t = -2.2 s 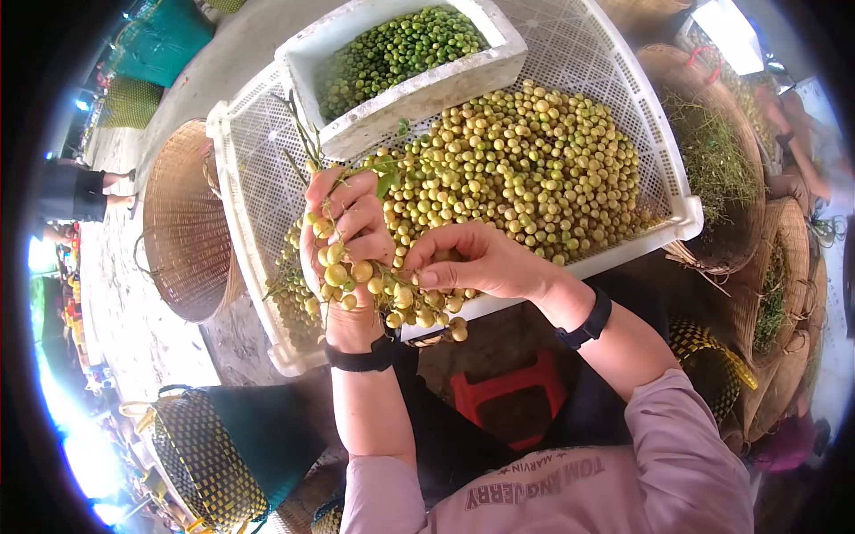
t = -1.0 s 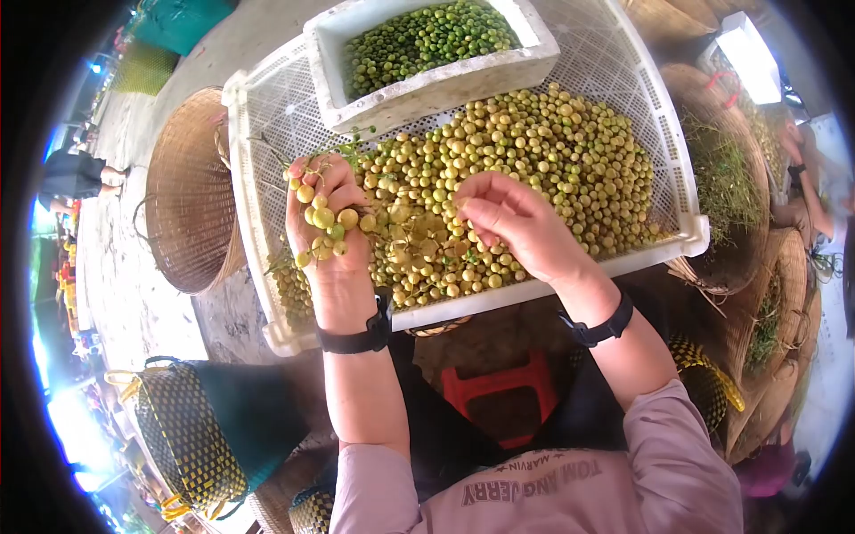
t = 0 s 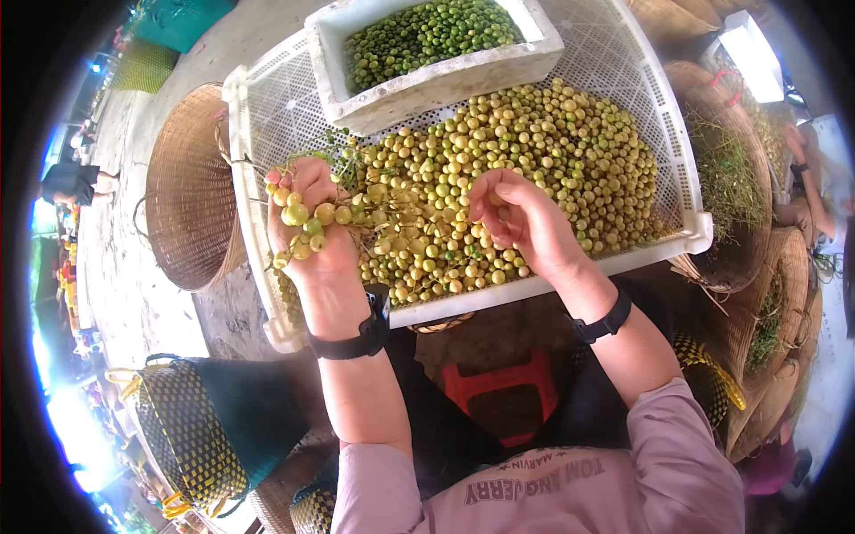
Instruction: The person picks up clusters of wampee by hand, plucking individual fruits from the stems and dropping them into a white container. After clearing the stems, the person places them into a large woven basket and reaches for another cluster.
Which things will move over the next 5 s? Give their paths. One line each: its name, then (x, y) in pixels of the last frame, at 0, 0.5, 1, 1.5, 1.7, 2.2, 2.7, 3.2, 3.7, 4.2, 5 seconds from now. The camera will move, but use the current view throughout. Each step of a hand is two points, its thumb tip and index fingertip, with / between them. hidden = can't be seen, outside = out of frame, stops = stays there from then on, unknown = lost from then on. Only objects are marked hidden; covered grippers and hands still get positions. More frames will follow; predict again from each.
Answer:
wampee cluster with yellow fruits and long stems: (327, 216) (320, 218) (321, 216) (326, 211) (330, 209) (405, 190) (424, 189) (459, 167) (458, 164) (480, 172) (401, 211)
left hand: (273, 177)/(273, 182) (258, 185)/(264, 188) (267, 182)/(268, 186) (275, 180)/(275, 185) (282, 174)/(281, 180) (385, 137)/(411, 156) (417, 142)/(442, 163) (498, 170)/(497, 171) (487, 168)/(485, 167) (498, 179)/(486, 167) (381, 175)/(391, 194)
right hand: (493, 184)/(481, 203) (465, 218)/(451, 232) (471, 202)/(448, 217) (523, 159)/(487, 165) (523, 157)/(486, 157) (536, 147)/(519, 131) (539, 148)/(546, 109) (518, 160)/(512, 109) (509, 164)/(508, 162) (507, 163)/(515, 139) (494, 162)/(484, 156)

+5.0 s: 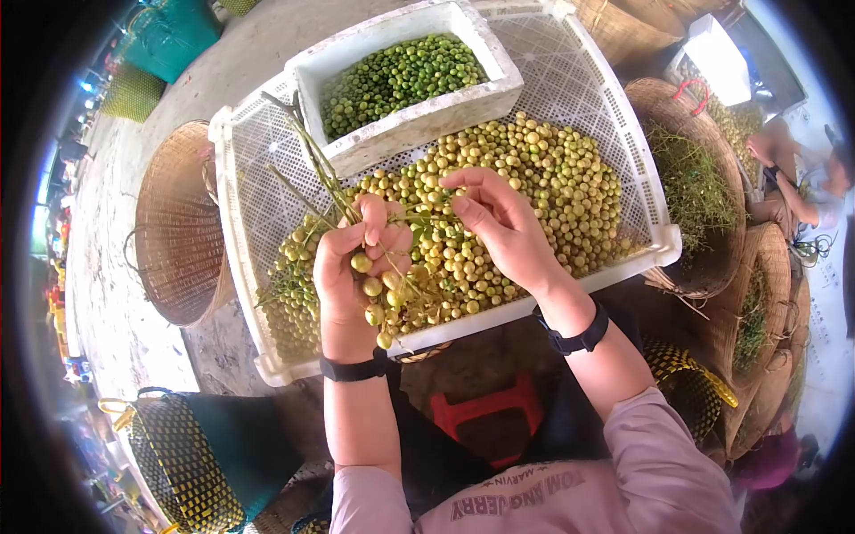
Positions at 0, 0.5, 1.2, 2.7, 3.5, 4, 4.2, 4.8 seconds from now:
wampee cluster with yellow fruits and long stems: (374, 254) (379, 245) (364, 245) (374, 245) (361, 248) (396, 217) (419, 219) (387, 238)
left hand: (355, 223)/(364, 239) (369, 198)/(387, 202) (339, 194)/(368, 201) (351, 194)/(380, 213) (317, 199)/(339, 210) (372, 203)/(381, 197) (412, 239)/(388, 192) (371, 196)/(399, 198)
right hand: (455, 204)/(447, 199) (438, 228)/(440, 226) (462, 361)/(468, 350) (465, 199)/(445, 215) (442, 223)/(440, 227) (418, 247)/(413, 207) (443, 235)/(417, 217) (440, 199)/(429, 204)

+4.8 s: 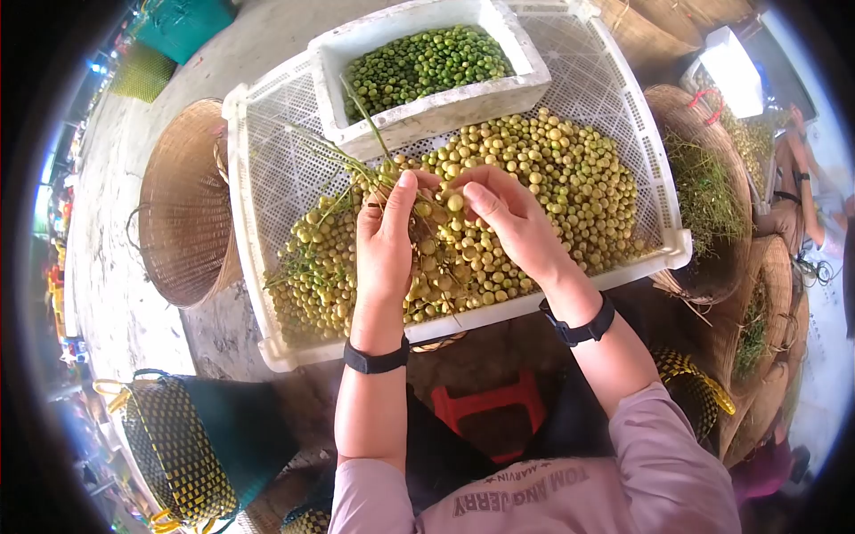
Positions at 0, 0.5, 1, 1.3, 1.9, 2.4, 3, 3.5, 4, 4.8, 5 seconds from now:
wampee cluster with yellow fruits and long stems: (417, 220) (420, 228) (425, 232) (426, 234) (401, 231) (443, 210) (442, 194) (433, 196) (397, 221) (378, 231) (374, 242)
left hand: (403, 176)/(431, 181) (423, 185)/(432, 189) (429, 190)/(437, 198) (430, 189)/(440, 196) (392, 181)/(406, 187) (467, 199)/(458, 205) (452, 192)/(452, 191) (456, 205)/(458, 198) (384, 179)/(394, 184) (377, 186)/(387, 185) (359, 197)/(372, 197)
right hand: (474, 184)/(460, 189) (476, 188)/(467, 196) (471, 197)/(463, 208) (463, 202)/(459, 215) (510, 170)/(488, 178) (502, 176)/(490, 181) (511, 178)/(496, 180) (489, 201)/(494, 193) (487, 197)/(474, 210) (481, 200)/(472, 206) (473, 189)/(462, 215)

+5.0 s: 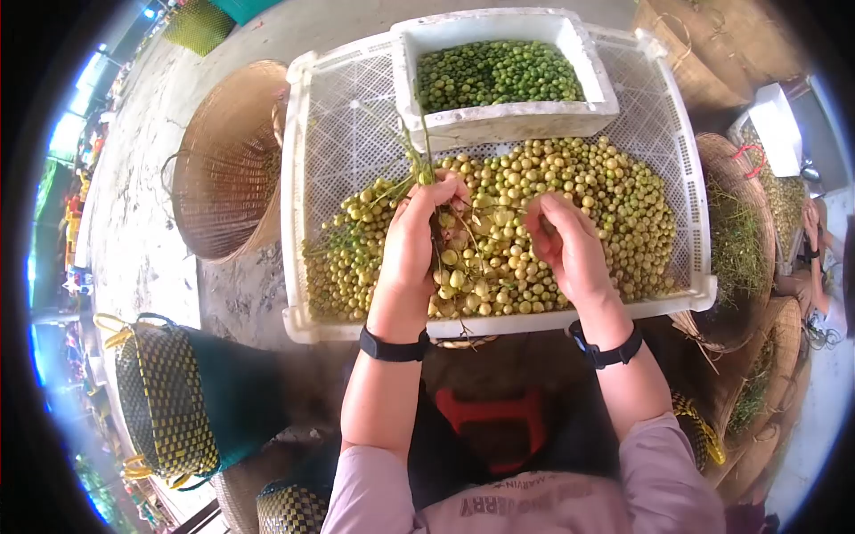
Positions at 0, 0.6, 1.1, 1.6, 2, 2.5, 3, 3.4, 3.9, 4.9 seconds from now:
wampee cluster with yellow fruits and long stems: (445, 230) (237, 322) (228, 318) (249, 331) (281, 357) (322, 340) (337, 312) (397, 279) (465, 245) (474, 241)
small sprig of green wampee: (341, 240) (331, 243) (479, 141) (850, 258) (850, 277) (789, 253) (482, 228) (491, 263) hidden hidden
left hand: (440, 183)/(451, 187) (205, 281)/(209, 283) (198, 285)/(203, 284) (210, 300)/(228, 294) (237, 328)/(261, 324) (288, 304)/(317, 295) (304, 246)/(313, 253) (392, 220)/(405, 227) (462, 195)/(474, 201) (472, 192)/(484, 197)
right hand: (546, 201)/(531, 222) (318, 263)/(323, 246) (485, 127)/(475, 113) unknown

